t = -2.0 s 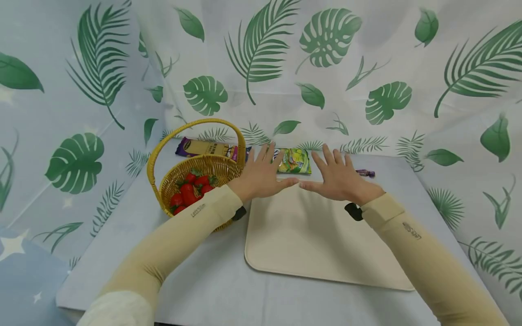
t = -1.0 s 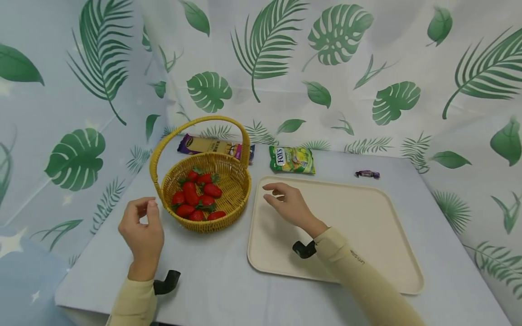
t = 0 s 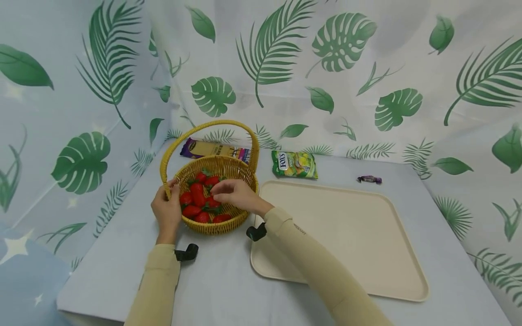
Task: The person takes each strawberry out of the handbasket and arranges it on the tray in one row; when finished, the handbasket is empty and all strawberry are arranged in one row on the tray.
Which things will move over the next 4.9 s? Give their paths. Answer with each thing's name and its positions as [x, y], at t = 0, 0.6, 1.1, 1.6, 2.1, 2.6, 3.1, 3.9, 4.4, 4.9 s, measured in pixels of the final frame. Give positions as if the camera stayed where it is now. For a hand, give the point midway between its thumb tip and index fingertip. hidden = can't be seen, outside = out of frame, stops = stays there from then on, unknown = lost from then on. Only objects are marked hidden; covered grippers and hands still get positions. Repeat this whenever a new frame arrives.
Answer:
red strawberry: [221, 218] [221, 218] [217, 219] [215, 218] [222, 204] [259, 197] [277, 199] [273, 204] [267, 205] [265, 205]
right hand: [223, 195] [225, 216] [226, 220] [222, 220] [229, 202] [264, 191] [281, 193] [279, 199] [277, 201] [280, 196]

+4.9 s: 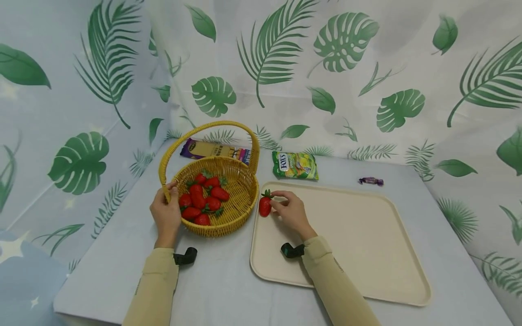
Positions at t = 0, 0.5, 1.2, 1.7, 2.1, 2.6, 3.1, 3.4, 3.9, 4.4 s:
red strawberry: [202, 220] [202, 220] [202, 220] [202, 220] [202, 220] [203, 219] [200, 219] [200, 219] [205, 214] [224, 202]
right hand: [280, 197] [261, 189] [207, 203] [204, 213] [206, 217] [212, 221] [209, 221] [208, 223] [206, 218] [231, 202]

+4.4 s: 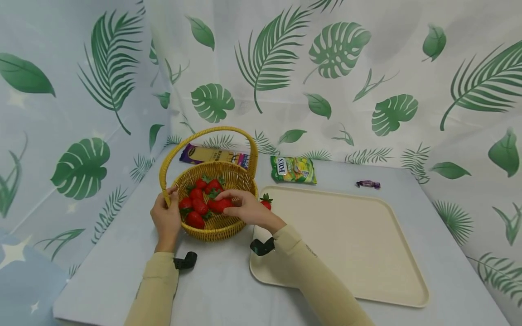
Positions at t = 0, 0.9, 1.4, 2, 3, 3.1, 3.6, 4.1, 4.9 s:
red strawberry: [223, 206] [278, 202] [282, 208] [280, 211] stops
right hand: [229, 205] [284, 198] [288, 202] [287, 205] [288, 204] [290, 202] [272, 195] [231, 196] [206, 217]

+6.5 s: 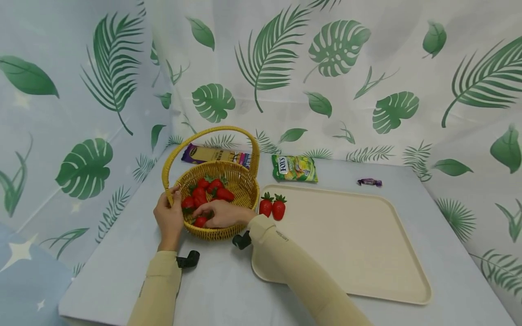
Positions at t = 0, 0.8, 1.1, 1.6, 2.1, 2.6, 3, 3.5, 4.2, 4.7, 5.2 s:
red strawberry: [201, 221] [224, 213] [241, 211] [267, 209] [278, 209] [287, 205] [298, 204] [294, 207] stops
right hand: [209, 221] [231, 206] [249, 203] [276, 202] [286, 200] [295, 196] [307, 196] [303, 201] [301, 203] [308, 198] [274, 195]

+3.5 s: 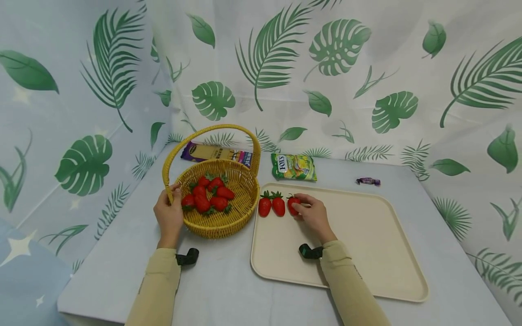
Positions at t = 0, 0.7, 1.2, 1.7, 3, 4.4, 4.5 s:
right hand: [302, 200] [300, 201] [307, 197] [273, 193] [224, 203] stops

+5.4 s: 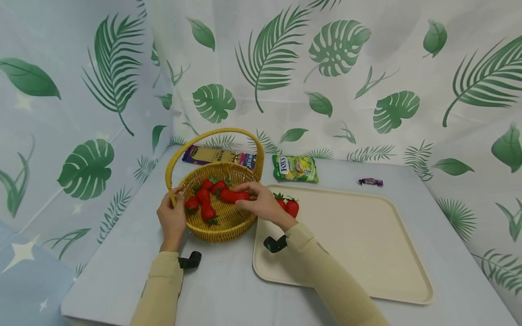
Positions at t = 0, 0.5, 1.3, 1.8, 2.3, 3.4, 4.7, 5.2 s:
red strawberry: [240, 197] [260, 204] [294, 208] [312, 207] [320, 211] [311, 212] [305, 211] [304, 212]
right hand: [245, 196] [267, 200] [300, 205] [320, 201] [329, 203] [320, 206] stops

